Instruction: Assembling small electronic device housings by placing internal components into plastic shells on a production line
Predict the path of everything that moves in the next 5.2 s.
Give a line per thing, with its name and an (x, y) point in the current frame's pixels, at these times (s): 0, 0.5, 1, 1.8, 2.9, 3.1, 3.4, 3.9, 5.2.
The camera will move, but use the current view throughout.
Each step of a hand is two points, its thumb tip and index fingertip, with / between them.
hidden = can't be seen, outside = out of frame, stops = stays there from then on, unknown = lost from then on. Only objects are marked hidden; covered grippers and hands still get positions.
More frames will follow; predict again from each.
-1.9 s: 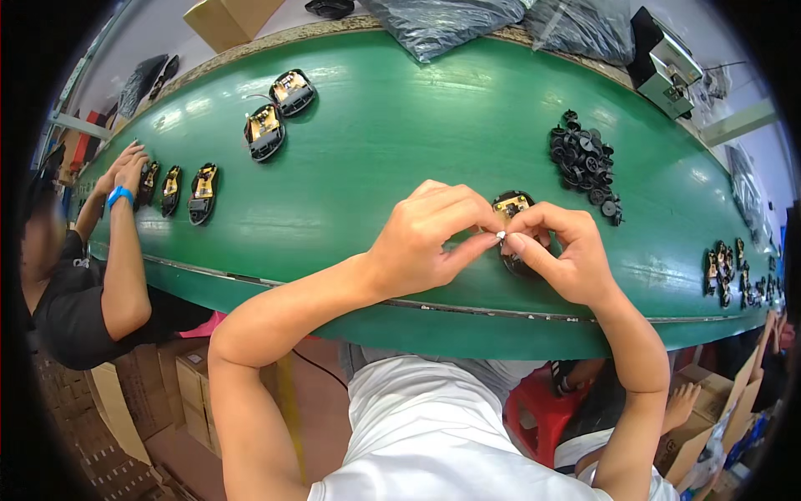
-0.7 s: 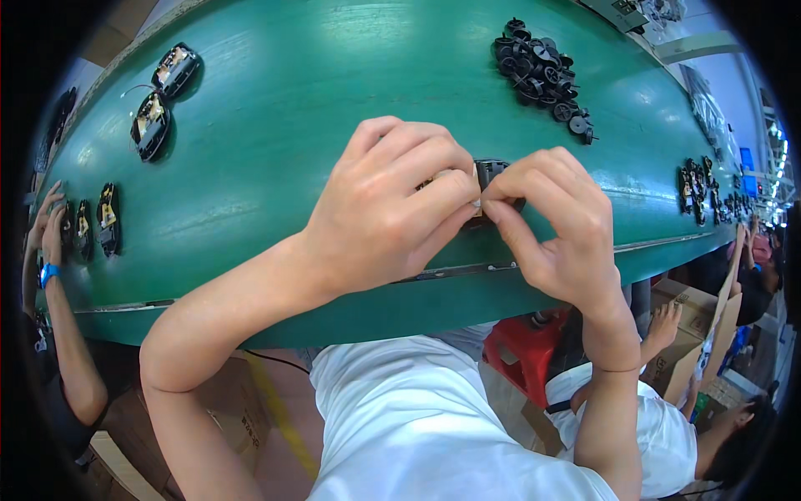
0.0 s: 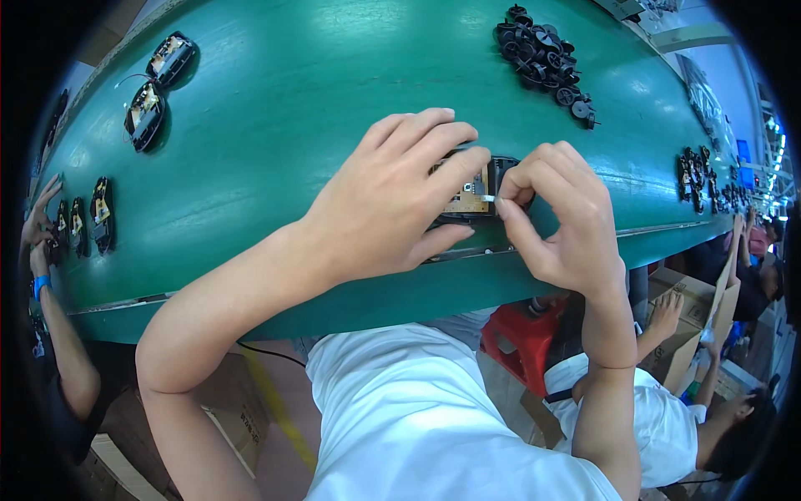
black mouse base with circuit board: (476, 189) (475, 189) (468, 192) (470, 203) (329, 221) stops
black mouse base with circuit board: (171, 59) (171, 59) (171, 59) (171, 59) (197, 50) (209, 65) (266, 102) (302, 140) (289, 143)
left hand: (450, 224)/(481, 157) (450, 225)/(485, 163) (454, 224)/(488, 160) (464, 223)/(489, 163) (169, 56)/(183, 21) (201, 71)/(204, 51) (267, 131)/(265, 96) (293, 172)/(290, 135) (298, 173)/(300, 139)
right hand: (508, 202)/(518, 199) (512, 202)/(519, 197) (510, 200)/(519, 194) (520, 182)/(520, 180) (159, 50)/(168, 33) (190, 63)/(194, 53) (281, 124)/(289, 114) (328, 165)/(316, 151) (326, 130)/(310, 118)

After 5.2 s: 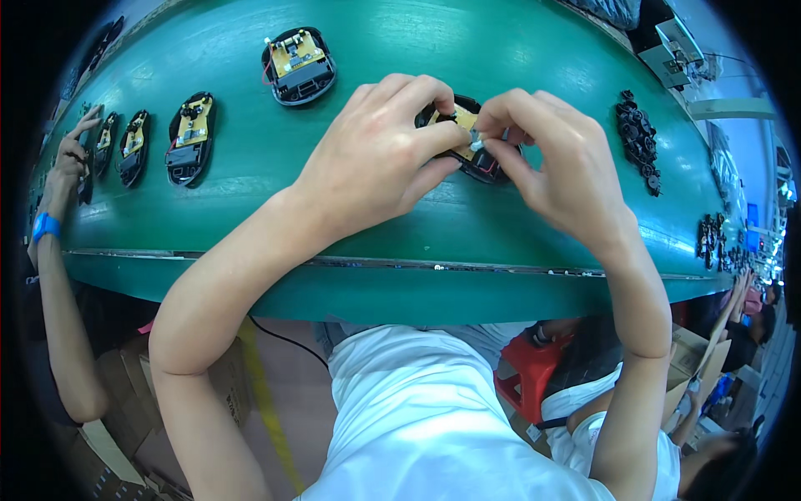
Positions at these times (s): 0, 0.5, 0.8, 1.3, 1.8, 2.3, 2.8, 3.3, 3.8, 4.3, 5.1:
black mouse base with circuit board: (466, 138) (476, 134) (486, 129) (545, 160) stops
black mouse base with circuit board: (298, 66) (298, 66) (298, 66) (298, 66) (336, 65) (363, 112) (428, 105) (441, 106) (436, 111) (436, 114) (461, 111)
left hand: (444, 166)/(460, 138) (444, 161)/(460, 136) (454, 160)/(475, 134) (237, 51)/(269, 17) (327, 93)/(316, 76) (384, 118)/(379, 106) (440, 134)/(437, 88) (408, 144)/(435, 96) (412, 145)/(445, 96) (417, 150)/(449, 98) (434, 143)/(461, 100)
right hand: (494, 140)/(492, 125) (481, 136)/(473, 122) (490, 126)/(493, 110) (387, 77)/(393, 67) (344, 75)/(345, 63) (407, 130)/(411, 116) (464, 120)/(470, 112) (485, 116)/(491, 107) (480, 103)/(471, 91) (471, 107)/(474, 98) (491, 101)/(493, 94)

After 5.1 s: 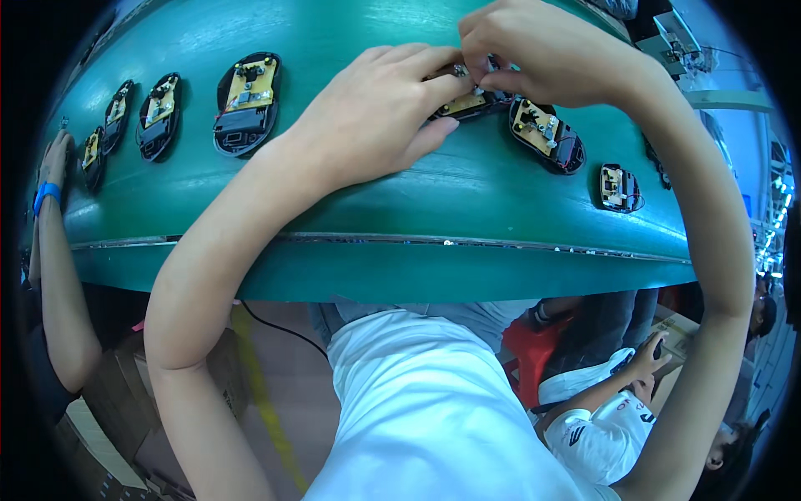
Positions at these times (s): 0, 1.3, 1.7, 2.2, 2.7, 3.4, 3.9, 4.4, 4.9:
black mouse base with circuit board: (619, 188) (619, 188) (619, 188) (619, 188) (619, 188) (626, 198) (568, 175) (462, 149) (491, 198)
black mouse base with circuit board: (546, 134) (546, 134) (546, 134) (546, 134) (546, 134) (546, 134) (526, 115) (440, 86) (478, 92)
black mouse base with circuit board: (471, 90) hidden (546, 133) (546, 133) (546, 133) (546, 133) (546, 133) (396, 72) (375, 69)
pile of black scroll wheels: (657, 163) (657, 163) (657, 163) (657, 163) (657, 163) (662, 142) (652, 127) (652, 133) (645, 146)
left hand: (443, 121)/(470, 80) (491, 129)/(496, 83) (624, 455)/(618, 380) (505, 171)/(615, 230) (630, 388)/(603, 391) (637, 233)/(664, 206) (575, 181)/(610, 172) (455, 150)/(517, 138) (506, 204)/(541, 200)
right hand: (500, 82)/(501, 75) (493, 93)/(513, 83) (537, 194)/(575, 139) (637, 220)/(662, 194) (660, 200)/(676, 185) (648, 138)/(671, 122) (635, 125)/(647, 99) (636, 128)/(639, 109) (622, 141)/(623, 118)

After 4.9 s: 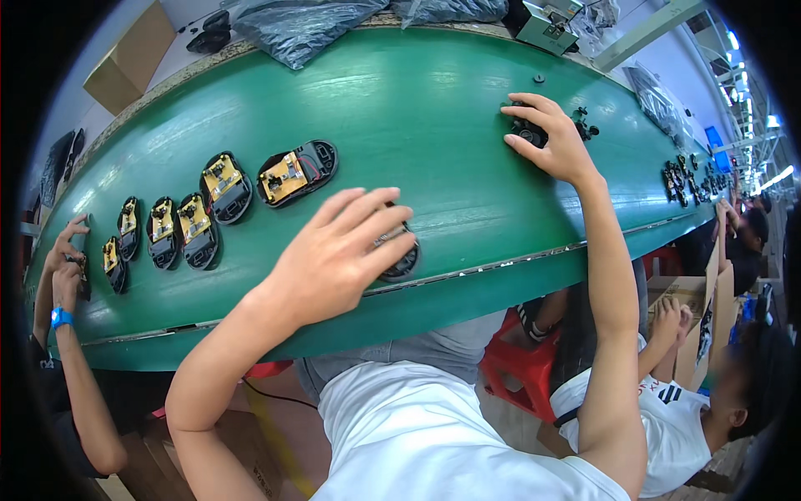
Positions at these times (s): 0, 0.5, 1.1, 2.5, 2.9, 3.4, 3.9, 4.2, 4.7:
black mouse base with circuit board: (393, 247) (395, 243) (395, 242) (379, 253) (380, 259) (386, 261) (379, 260) (390, 260) (399, 247)
black scroll wheel: hidden hidden (463, 154) (368, 226) (366, 228) (375, 226) (370, 226) (384, 225) (393, 220)
left hand: (374, 255)/(406, 239) (352, 228)/(367, 211) (376, 234)/(372, 213) (376, 235)/(370, 216) (379, 231)/(369, 222) (379, 230)/(370, 221) (378, 234)/(372, 226) (385, 232)/(382, 220) (276, 201)/(284, 163)
right hand: (513, 135)/(506, 111) (526, 129)/(515, 112) (473, 163)/(476, 144) (403, 229)/(395, 206) (402, 227)/(396, 208) (401, 229)/(398, 206) (399, 226)/(394, 205) (406, 237)/(404, 210) (565, 177)/(573, 166)

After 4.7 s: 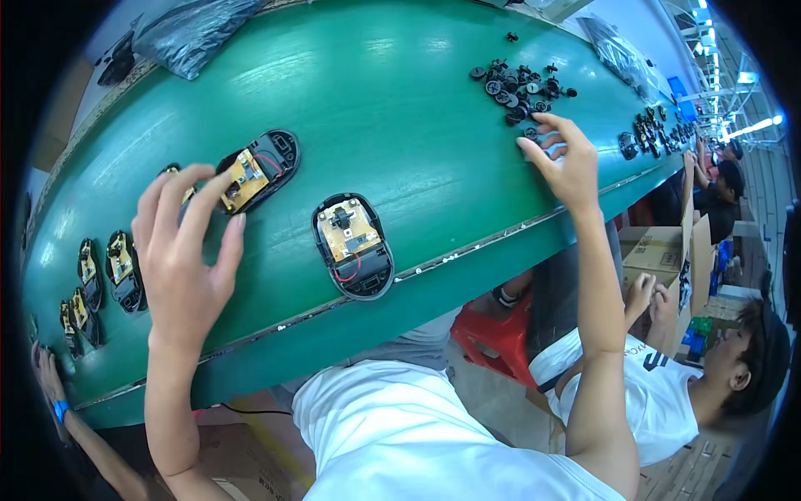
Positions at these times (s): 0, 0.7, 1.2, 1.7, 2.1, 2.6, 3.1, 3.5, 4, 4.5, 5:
black mouse base with circuit board: (257, 172) (307, 177) (275, 99) (292, 194) (310, 192) (309, 189) (308, 193) (307, 192) (322, 186) stops
black scroll wheel: (531, 134) (340, 126) (322, 87) (293, 159) (292, 160) (293, 159) (295, 156) (291, 160) (307, 151) (306, 146) (311, 145)
left hand: (220, 217)/(219, 176) (295, 209)/(268, 162) (270, 132)/(266, 107) (257, 194)/(251, 168) (293, 171)/(282, 157) (287, 164)/(274, 154) (293, 163)/(279, 152) (291, 161)/(280, 151) (300, 158)/(291, 150) (306, 159)/(298, 152) (309, 161)/(305, 146)
right hand: (527, 138)/(535, 126) (351, 136)/(331, 99) (327, 103)/(319, 77) (313, 169)/(299, 139) (313, 165)/(306, 142) (314, 158)/(310, 143) (315, 157)/(306, 135) (323, 156)/(311, 140) (318, 152)/(316, 139) (320, 153)/(321, 146) (330, 152)/(333, 141)

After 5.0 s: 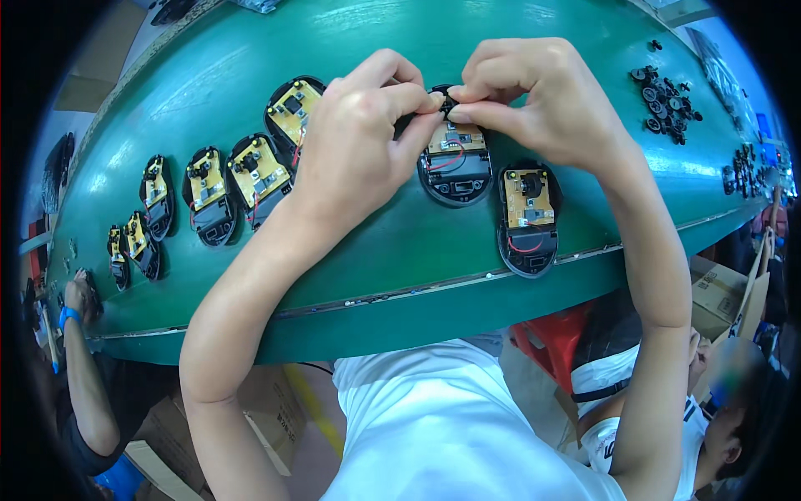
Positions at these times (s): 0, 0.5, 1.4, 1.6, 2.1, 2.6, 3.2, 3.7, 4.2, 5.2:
black mouse base with circuit board: (454, 148) (465, 145) (508, 143) stops
black mouse base with circuit board: (295, 113) (295, 113) (295, 113) (295, 113) (295, 113) (295, 113) (375, 121) (401, 138) (398, 182) (386, 166)
pile of black scroll wheels: (666, 103) (666, 103) (666, 103) (666, 105) (621, 61) (624, 62) (603, 47) (450, 27) (479, 17) (479, 17)
black scroll wheel: (449, 104) (469, 96) (520, 90) (520, 90) (520, 90) (520, 90) (520, 90) (520, 90) hidden hidden
left hand: (431, 117)/(429, 100) (435, 116)/(430, 107) (284, 173)/(294, 141) (288, 176)/(298, 148) (288, 171)/(295, 145) (265, 186)/(278, 167) (351, 171)/(370, 110) (385, 182)/(396, 138) (370, 212)/(386, 171) (363, 170)/(375, 139)
right hand: (458, 113)/(462, 102) (464, 120)/(469, 102) (684, 72)/(675, 59) (664, 41)/(646, 28) outside (650, 33)/(633, 11) outside outside/(339, 6) (556, 145)/(554, 113) (499, 109)/(500, 82)

